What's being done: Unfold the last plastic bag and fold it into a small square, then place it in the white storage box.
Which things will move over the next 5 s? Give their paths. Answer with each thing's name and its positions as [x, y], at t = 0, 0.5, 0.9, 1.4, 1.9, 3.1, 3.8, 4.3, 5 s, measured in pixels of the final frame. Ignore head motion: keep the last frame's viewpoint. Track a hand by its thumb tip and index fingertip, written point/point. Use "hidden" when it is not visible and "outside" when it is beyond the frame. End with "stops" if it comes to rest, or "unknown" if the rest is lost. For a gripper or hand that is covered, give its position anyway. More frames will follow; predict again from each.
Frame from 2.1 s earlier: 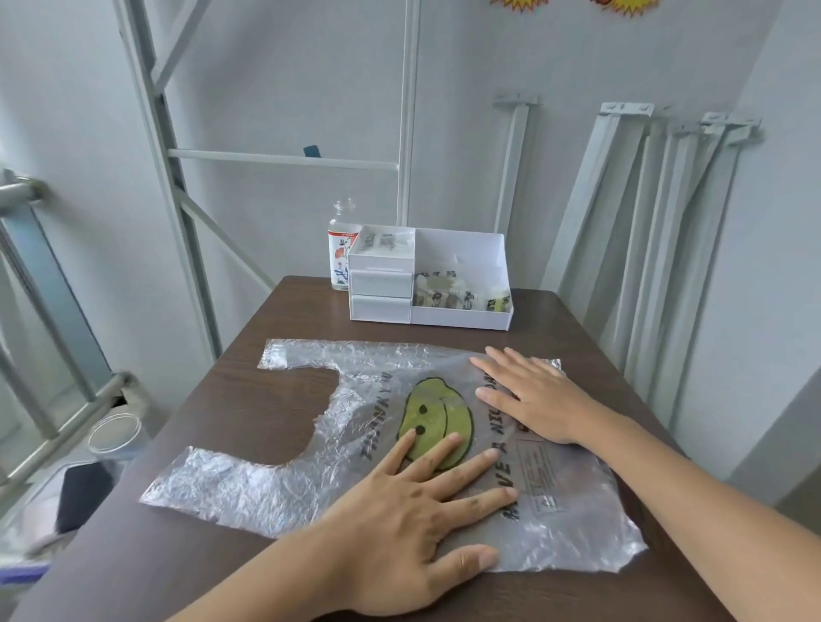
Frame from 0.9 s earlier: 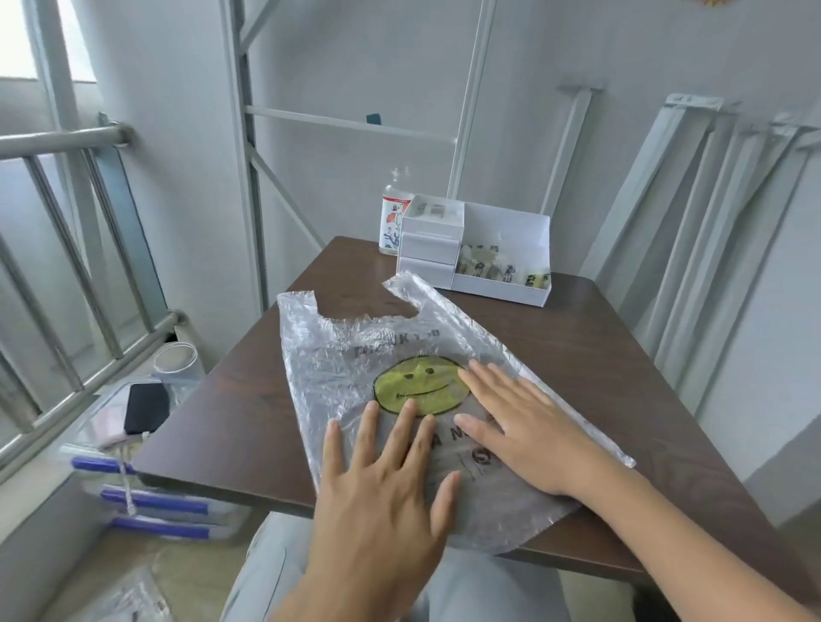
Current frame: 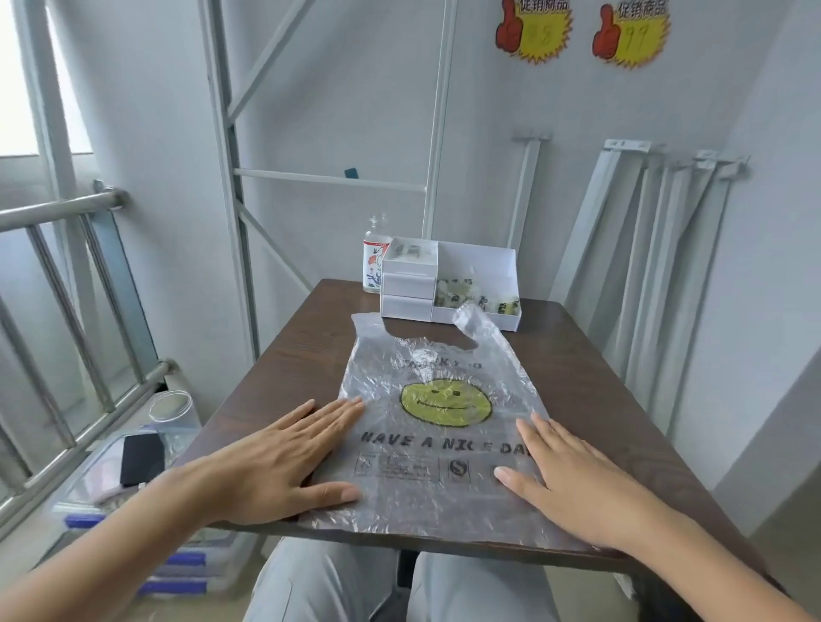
translucent plastic bag with yellow smiley face: [444, 410] [457, 423] [455, 430] [450, 445] [446, 443] [444, 466] [442, 469] [440, 454] [443, 439]
left hand: [357, 486]/[369, 401] [430, 447]/[420, 410] [403, 448]/[380, 400] [417, 385]/[407, 378] [405, 397]/[371, 356] [400, 355]/[379, 348] [375, 380]/[378, 327] [367, 379]/[375, 332] [368, 339]/[373, 317]
right hand: [500, 465]/[519, 411] [439, 448]/[473, 405] [506, 462]/[529, 411] [488, 394]/[485, 367] [478, 396]/[503, 365] [475, 355]/[495, 340] [495, 373]/[492, 336] [500, 375]/[497, 335] [508, 347]/[514, 329]

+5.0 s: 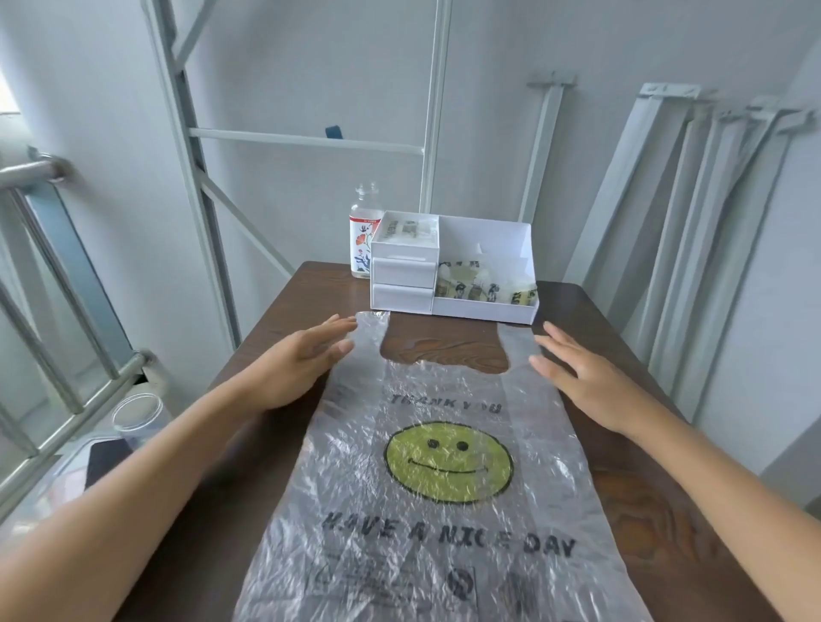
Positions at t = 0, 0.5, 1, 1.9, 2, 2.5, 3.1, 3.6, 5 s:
translucent plastic bag with yellow smiley face: [448, 467] [442, 469] [412, 525] [428, 465] [422, 441] [411, 416] [405, 425] stops
left hand: [353, 347]/[359, 317] [378, 400]/[353, 361] outside/[334, 527] [275, 469]/[291, 491] [288, 439]/[285, 470] [303, 409]/[278, 384] [288, 426]/[254, 392] [276, 430]/[256, 426] [383, 380]/[370, 364]
right hand: [529, 356]/[532, 327] [489, 417]/[520, 377] outside/[541, 554] [547, 456]/[594, 504] [531, 433]/[579, 483] [529, 400]/[541, 435] [520, 402]/[537, 414] [513, 384]/[542, 429] [420, 395]/[443, 350]

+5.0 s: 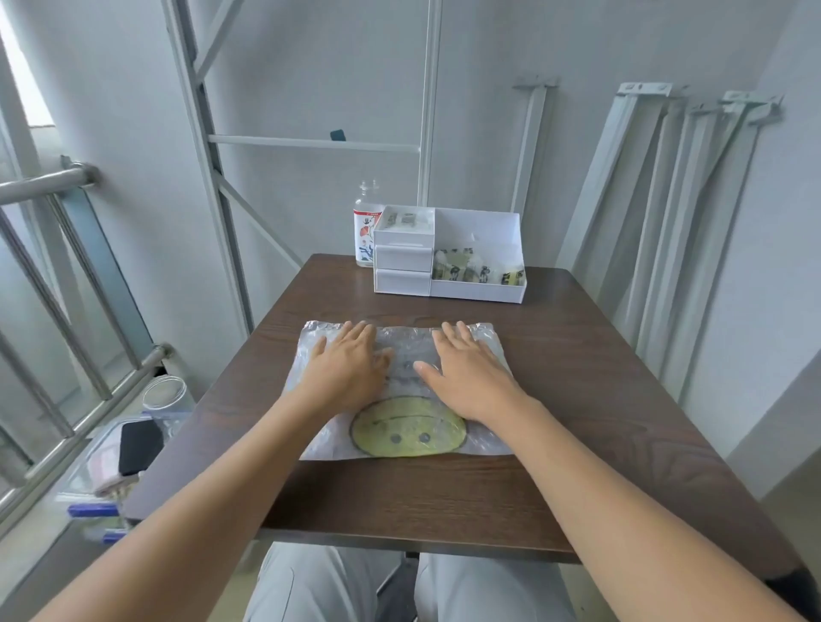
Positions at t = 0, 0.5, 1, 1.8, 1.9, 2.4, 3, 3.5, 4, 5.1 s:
translucent plastic bag with yellow smiley face: [405, 389] [408, 388] [402, 373] [421, 371] [420, 404] [414, 411] [417, 398] [404, 384] [397, 374] [382, 373]
left hand: [386, 347]/[375, 336] [330, 345]/[336, 335] [415, 423]/[422, 424] [365, 316]/[363, 329] [364, 334]/[351, 344] [331, 494]/[374, 431] [346, 398]/[340, 408] [354, 435]/[356, 445] [336, 363]/[296, 322] [321, 382]/[302, 375]
right hand: [419, 358]/[439, 322] [460, 359]/[484, 329] [463, 362]/[484, 332] [502, 346]/[501, 322] [493, 373]/[495, 339] [470, 469]/[457, 426] [499, 437]/[488, 431] [466, 372]/[478, 411] [445, 347]/[469, 382] [450, 350]/[459, 360]

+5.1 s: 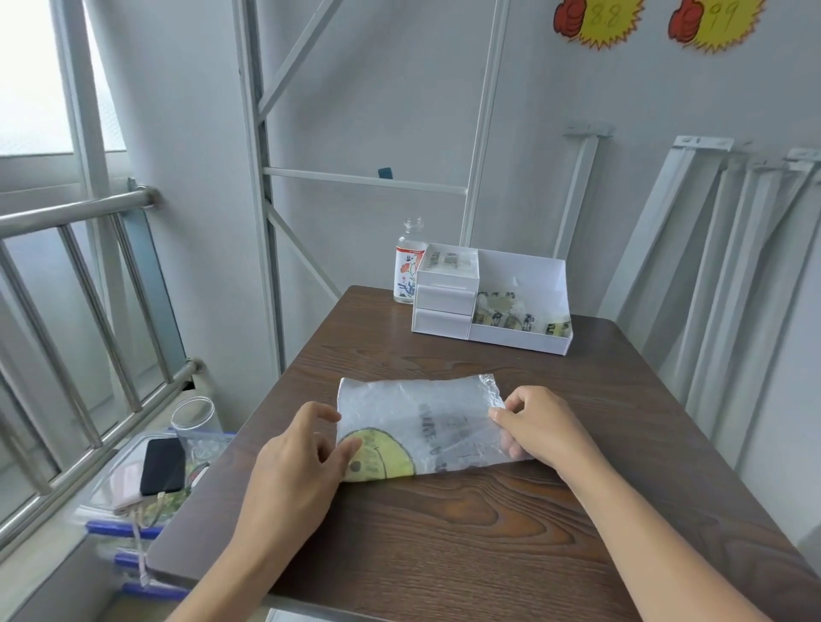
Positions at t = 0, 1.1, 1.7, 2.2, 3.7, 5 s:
translucent plastic bag with yellow smiley face: [421, 426] [422, 423] [425, 451] [446, 506] [446, 469] [478, 467]
left hand: [359, 431]/[340, 423] [402, 418]/[382, 378] [390, 474]/[371, 466] outside/[443, 508] [395, 430]/[379, 445] [458, 486]/[457, 462]
right hand: [492, 404]/[501, 417] [447, 406]/[459, 372] [440, 491]/[435, 433] outside/[471, 514] [498, 419]/[503, 438] [500, 464]/[488, 422]

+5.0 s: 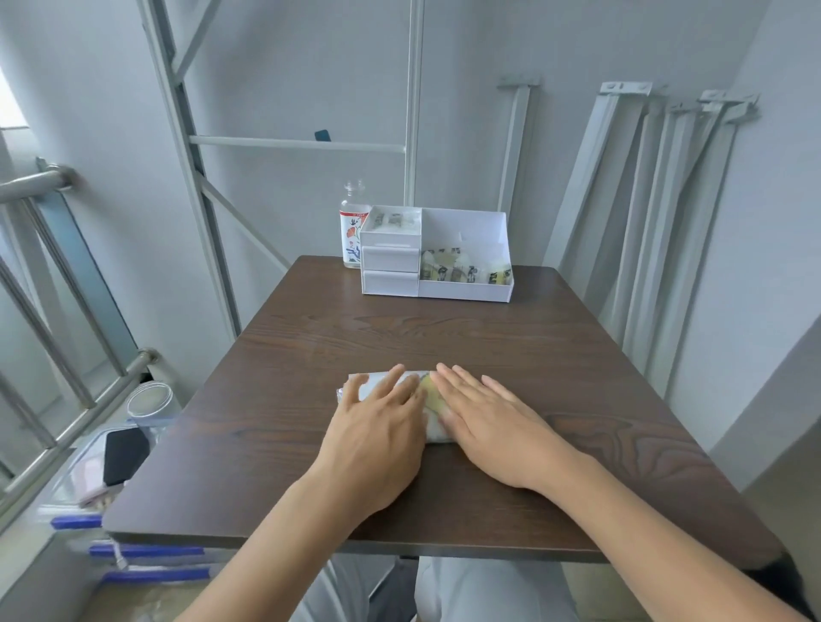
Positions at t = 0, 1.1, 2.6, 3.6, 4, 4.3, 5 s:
translucent plastic bag with yellow smiley face: [425, 407] [418, 457] [418, 458] [416, 433] [420, 406] [420, 371] [436, 403]
left hand: [406, 423]/[408, 406] [412, 537]/[411, 486] [349, 489]/[384, 473] [411, 429]/[411, 425] [411, 395]/[415, 387] [402, 374]/[418, 364] [391, 388]/[410, 408]
right hand: [443, 399]/[433, 366] [448, 562]/[417, 469] [430, 430]/[431, 430] [423, 410]/[428, 408] [425, 393]/[417, 374] [431, 377]/[426, 358] [466, 367]/[453, 397]

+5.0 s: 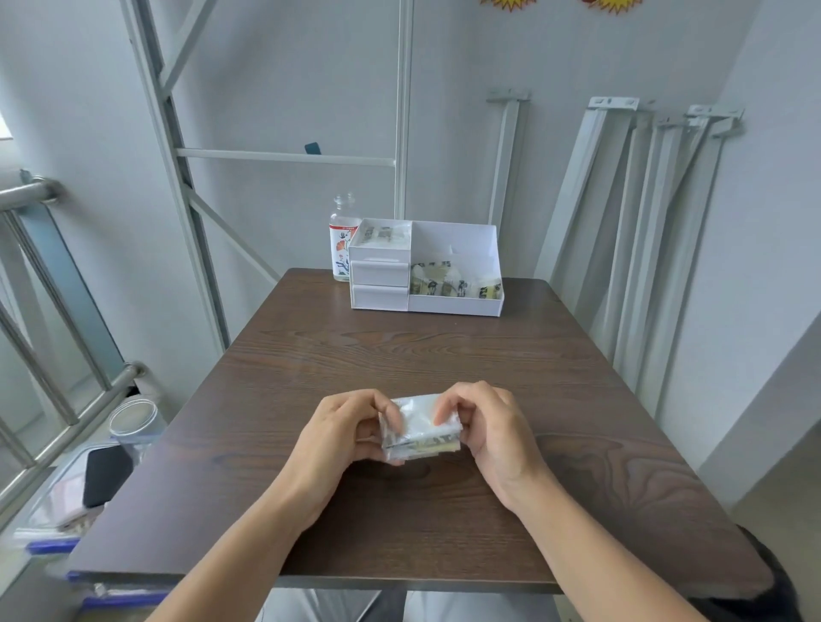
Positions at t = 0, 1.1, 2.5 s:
translucent plastic bag with yellow smiley face: [422, 427] [486, 239] [471, 286]
left hand: [377, 411]/[396, 433] [431, 263]/[443, 266] [420, 269]/[434, 274]
right hand: [452, 390]/[439, 421] [495, 243]/[494, 246] [484, 268]/[469, 268]

